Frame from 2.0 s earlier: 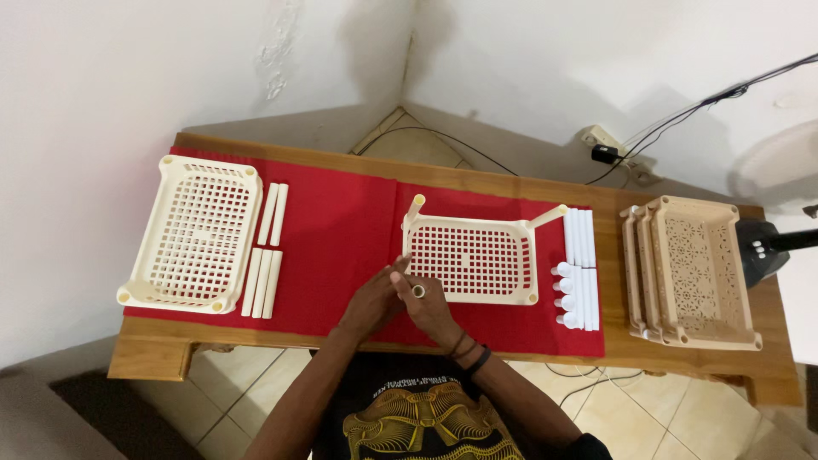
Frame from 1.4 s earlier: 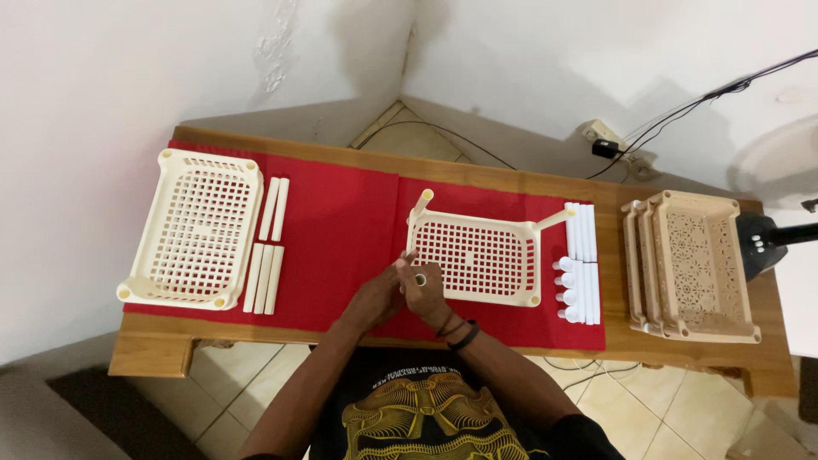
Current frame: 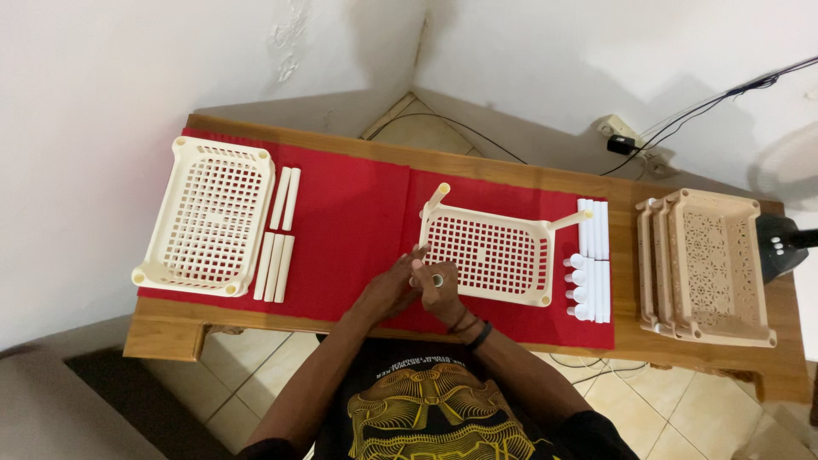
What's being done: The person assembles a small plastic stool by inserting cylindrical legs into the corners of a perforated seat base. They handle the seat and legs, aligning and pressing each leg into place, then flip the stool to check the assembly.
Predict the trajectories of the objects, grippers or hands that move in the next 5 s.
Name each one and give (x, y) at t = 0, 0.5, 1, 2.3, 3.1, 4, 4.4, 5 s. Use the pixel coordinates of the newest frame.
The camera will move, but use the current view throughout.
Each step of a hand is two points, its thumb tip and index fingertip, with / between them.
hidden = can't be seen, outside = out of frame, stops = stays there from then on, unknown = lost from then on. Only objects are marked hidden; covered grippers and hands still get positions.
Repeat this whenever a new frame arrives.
cream cylindrical plastic leg: (432, 281) (438, 277) (440, 257) (437, 270) (436, 274) (448, 290) (441, 289) (441, 282)
left hand: (427, 283)/(428, 246) (427, 287)/(426, 247) (430, 289)/(431, 258) (439, 326)/(432, 246) (432, 344)/(434, 253) (444, 359)/(442, 232) (441, 361)/(433, 225) (431, 358)/(432, 223)
right hand: (419, 263)/(420, 290) (428, 262)/(434, 291) (428, 234)/(435, 264) (440, 241)/(437, 215) (427, 341)/(452, 224) (443, 357)/(467, 242) (442, 354)/(457, 236) (442, 351)/(456, 230)

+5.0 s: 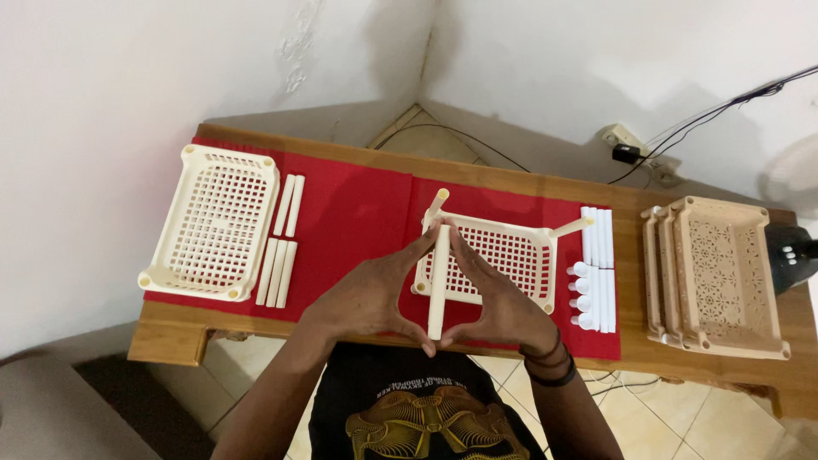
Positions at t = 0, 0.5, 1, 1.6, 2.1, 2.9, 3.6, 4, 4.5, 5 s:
cream cylindrical plastic leg: (440, 282) (440, 283) (438, 278) (456, 262) (442, 262) (433, 261) (435, 270) (435, 265) (420, 246) (430, 249)
left hand: (430, 359)/(431, 224) (429, 357)/(432, 227) (439, 345)/(434, 221) (424, 255)/(421, 234) (439, 264)/(433, 219) (430, 268)/(423, 222) (437, 279)/(429, 232) (437, 276)/(432, 246) (414, 248)/(406, 220) (432, 238)/(425, 204)
right hand: (443, 352)/(454, 230) (441, 348)/(457, 239) (438, 316)/(453, 235) (453, 276)/(465, 253) (442, 295)/(446, 273) (442, 296)/(444, 268) (443, 254)/(444, 223) (447, 252)/(446, 223) (449, 270)/(452, 257) (434, 285)/(438, 273)

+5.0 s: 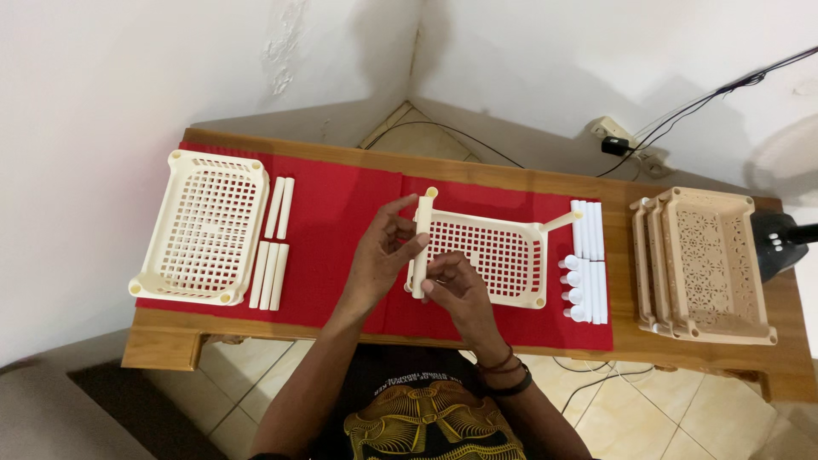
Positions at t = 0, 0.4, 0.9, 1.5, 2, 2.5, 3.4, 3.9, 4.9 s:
cream cylindrical plastic leg: (422, 248) (417, 257) (416, 246) (429, 273) (414, 276) (413, 257) (419, 270) (421, 273) (409, 275)
left hand: (423, 237)/(416, 203) (413, 231)/(426, 223) (418, 250)/(400, 208) (426, 285)/(432, 257) (420, 289)/(425, 265) (419, 256)/(402, 205) (426, 266)/(413, 219) (428, 270)/(413, 224) (415, 334)/(402, 256)
right hand: (426, 284)/(430, 272) (421, 303)/(419, 265) (433, 269)/(425, 259) (425, 278)/(424, 255) (430, 270)/(431, 247) (415, 294)/(417, 260) (415, 298)/(433, 239) (417, 298)/(435, 239) (408, 286)/(414, 248)

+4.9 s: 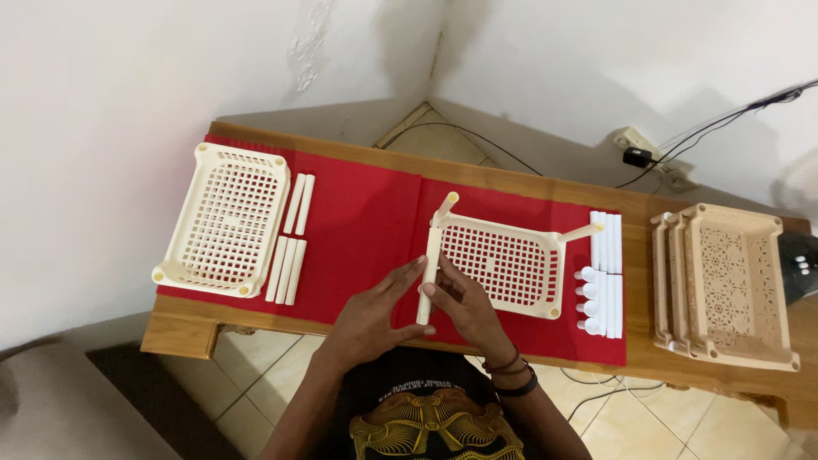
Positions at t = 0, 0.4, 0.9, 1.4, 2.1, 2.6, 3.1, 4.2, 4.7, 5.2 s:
cream cylindrical plastic leg: (428, 276) (382, 268) (324, 239) (308, 217) (315, 205) (322, 202) (313, 199) hidden (307, 203) (307, 203)
left hand: (432, 336)/(423, 257) (380, 328)/(374, 243) (320, 301)/(315, 198) (299, 272)/(310, 175) (303, 244)/(314, 173) (298, 222)/(298, 170) (297, 216)/(291, 162) (319, 203)/(317, 167) (382, 215)/(381, 176) (439, 224)/(438, 193)
right hand: (427, 287)/(433, 249) (380, 279)/(388, 242) (321, 253)/(338, 214) (303, 224)/(319, 196) (307, 210)/(329, 190) (314, 208)/(334, 185) (311, 203)/(326, 184) (325, 205)/(341, 171) (394, 203)/(414, 168) (437, 213)/(450, 179)

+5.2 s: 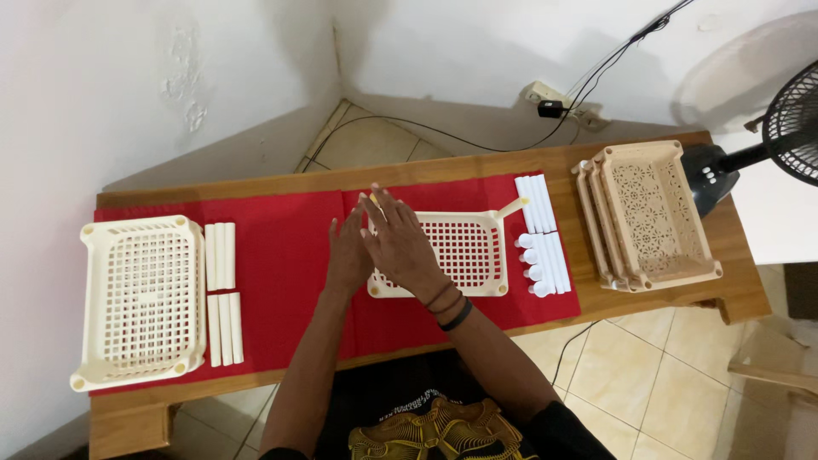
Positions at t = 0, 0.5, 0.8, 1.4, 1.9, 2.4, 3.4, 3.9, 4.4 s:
cream cylindrical plastic leg: (374, 201) (380, 226) (388, 224) (395, 223) (393, 222) (393, 215) (410, 232) (404, 251) (394, 253)
left hand: (376, 237)/(366, 206) (389, 241)/(380, 225) (397, 245)/(384, 220) (405, 240)/(391, 216) (399, 244)/(386, 214) (391, 236)/(385, 221) (425, 287)/(380, 226) (419, 304)/(387, 245) (414, 306)/(391, 246)
right hand: (364, 233)/(366, 196) (371, 225)/(372, 212) (366, 209)/(381, 230) (384, 199)/(391, 228) (374, 206)/(386, 232) (376, 196)/(386, 223) (406, 198)/(395, 189) (400, 213)/(391, 211) (400, 260)/(393, 204)

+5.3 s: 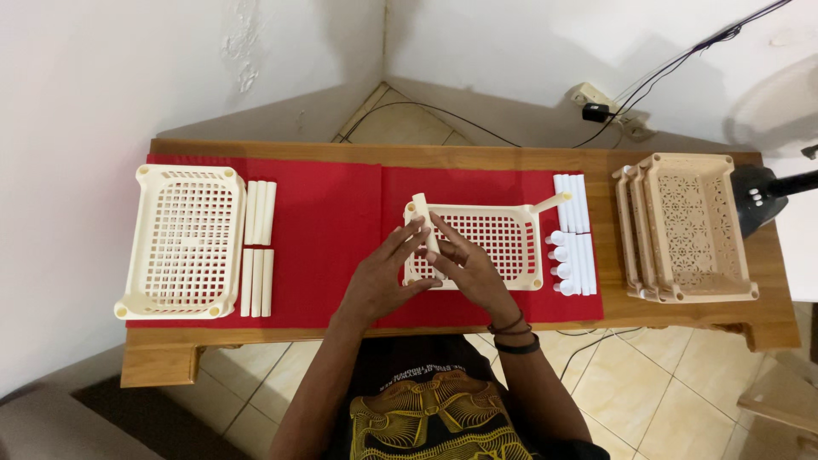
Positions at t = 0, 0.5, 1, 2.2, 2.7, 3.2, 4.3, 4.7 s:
cream cylindrical plastic leg: (428, 233) (425, 248) (426, 260) (437, 268) (437, 269) (442, 267) (437, 285) (440, 287)
left hand: (438, 287)/(425, 225) (442, 296)/(407, 203) (437, 312)/(428, 225) (450, 324)/(433, 228) (455, 327)/(436, 232) (454, 325)/(436, 228) (455, 333)/(433, 245) (454, 336)/(429, 249)
right hand: (431, 257)/(433, 215) (433, 258)/(426, 225) (418, 261)/(426, 224) (430, 253)/(439, 222) (437, 249)/(435, 219) (440, 246)/(437, 218) (424, 272)/(424, 240) (434, 270)/(433, 242)

